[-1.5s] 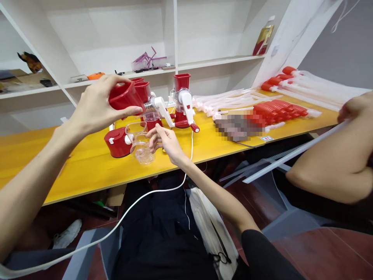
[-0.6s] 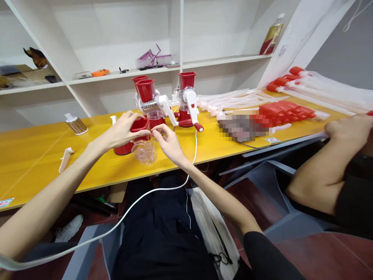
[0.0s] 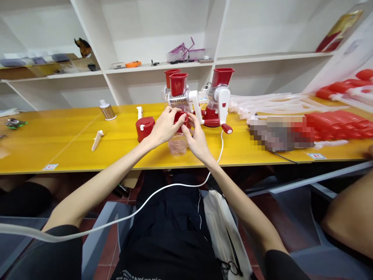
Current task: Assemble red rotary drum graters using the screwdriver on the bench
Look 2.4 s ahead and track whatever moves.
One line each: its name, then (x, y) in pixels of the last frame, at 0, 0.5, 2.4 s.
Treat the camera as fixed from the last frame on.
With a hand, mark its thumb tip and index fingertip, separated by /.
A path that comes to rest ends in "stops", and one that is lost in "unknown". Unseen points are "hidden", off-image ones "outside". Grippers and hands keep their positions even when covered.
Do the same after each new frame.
clear plastic grater housing: (178, 142) (171, 144) (169, 142)
left hand: (187, 114)/(183, 114) (174, 129)/(166, 108) (178, 147)/(166, 120)

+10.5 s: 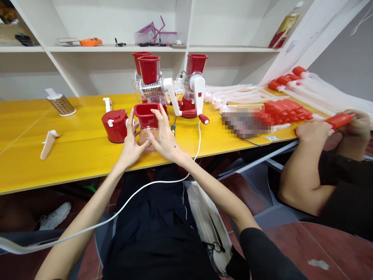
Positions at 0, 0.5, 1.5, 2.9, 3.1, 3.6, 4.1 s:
left hand: (156, 143)/(133, 108) (156, 142)/(133, 108) (155, 143)/(135, 110) (155, 143)/(135, 109) (155, 142)/(134, 109) (155, 144)/(134, 109) (120, 122)/(98, 103)
right hand: (148, 131)/(150, 106) (146, 132)/(149, 109) (144, 135)/(149, 112) (147, 137)/(149, 111) (147, 136)/(148, 111) (145, 136)/(150, 112) (142, 133)/(151, 114)

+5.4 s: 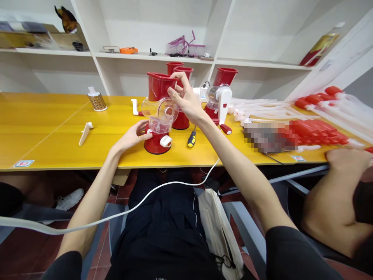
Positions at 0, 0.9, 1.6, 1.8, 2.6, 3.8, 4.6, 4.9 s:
red plastic food pusher: (160, 86) (150, 88) (154, 87) (155, 87) (155, 87) (156, 87) (159, 87) (159, 87)
clear plastic grater housing: (160, 114) (154, 114) (156, 114) (155, 115) (152, 117) (150, 112) (160, 111) (160, 111)
left hand: (155, 135)/(154, 121) (160, 133)/(157, 125) (163, 135)/(154, 127) (164, 135)/(154, 122) (163, 134)/(153, 123) (165, 134)/(152, 116) (165, 131)/(156, 120) (163, 131)/(156, 122)
right hand: (168, 89)/(167, 83) (159, 95)/(155, 82) (156, 95)/(158, 84) unknown

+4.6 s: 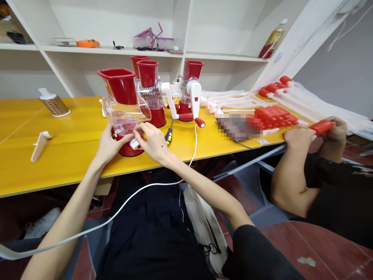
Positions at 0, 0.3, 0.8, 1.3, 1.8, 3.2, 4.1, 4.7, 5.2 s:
white tapered crank cover: (40, 146) (40, 146) (40, 146) (40, 146) (40, 141) (154, 142) (153, 143) (152, 143) (157, 144)
white crank with red grip: (103, 108) (103, 108) (103, 108) (103, 108) (103, 108) hidden (98, 117) (116, 120) (148, 124)
left hand: (135, 134)/(126, 122) (133, 134)/(127, 124) (127, 132)/(127, 124) (123, 129)/(125, 120) (55, 137)/(31, 136) unknown
right hand: (132, 131)/(133, 131) (132, 134)/(138, 125) (124, 135)/(129, 122) (123, 130)/(130, 118) (132, 133)/(135, 127) (155, 130)/(159, 141) (152, 131)/(158, 141) (151, 132)/(152, 140) (157, 123)/(149, 121)

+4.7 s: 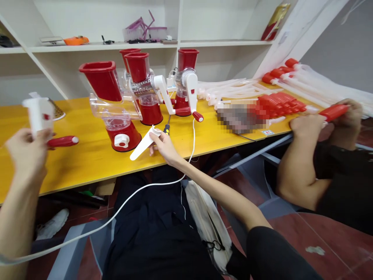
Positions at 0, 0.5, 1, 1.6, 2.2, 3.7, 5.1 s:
white tapered crank cover: (145, 143) (141, 146) (142, 134) (108, 121) (109, 137) (124, 143) (111, 131)
white crank with red grip: (106, 120) (136, 123) (154, 134) (149, 134) (145, 129) (139, 152) (125, 141)
right hand: (143, 131)/(147, 138) (143, 122)/(137, 120) (141, 119)/(140, 118) (138, 134)/(141, 103) (137, 128)/(139, 110) (144, 144)/(141, 137) (137, 142)/(134, 126)

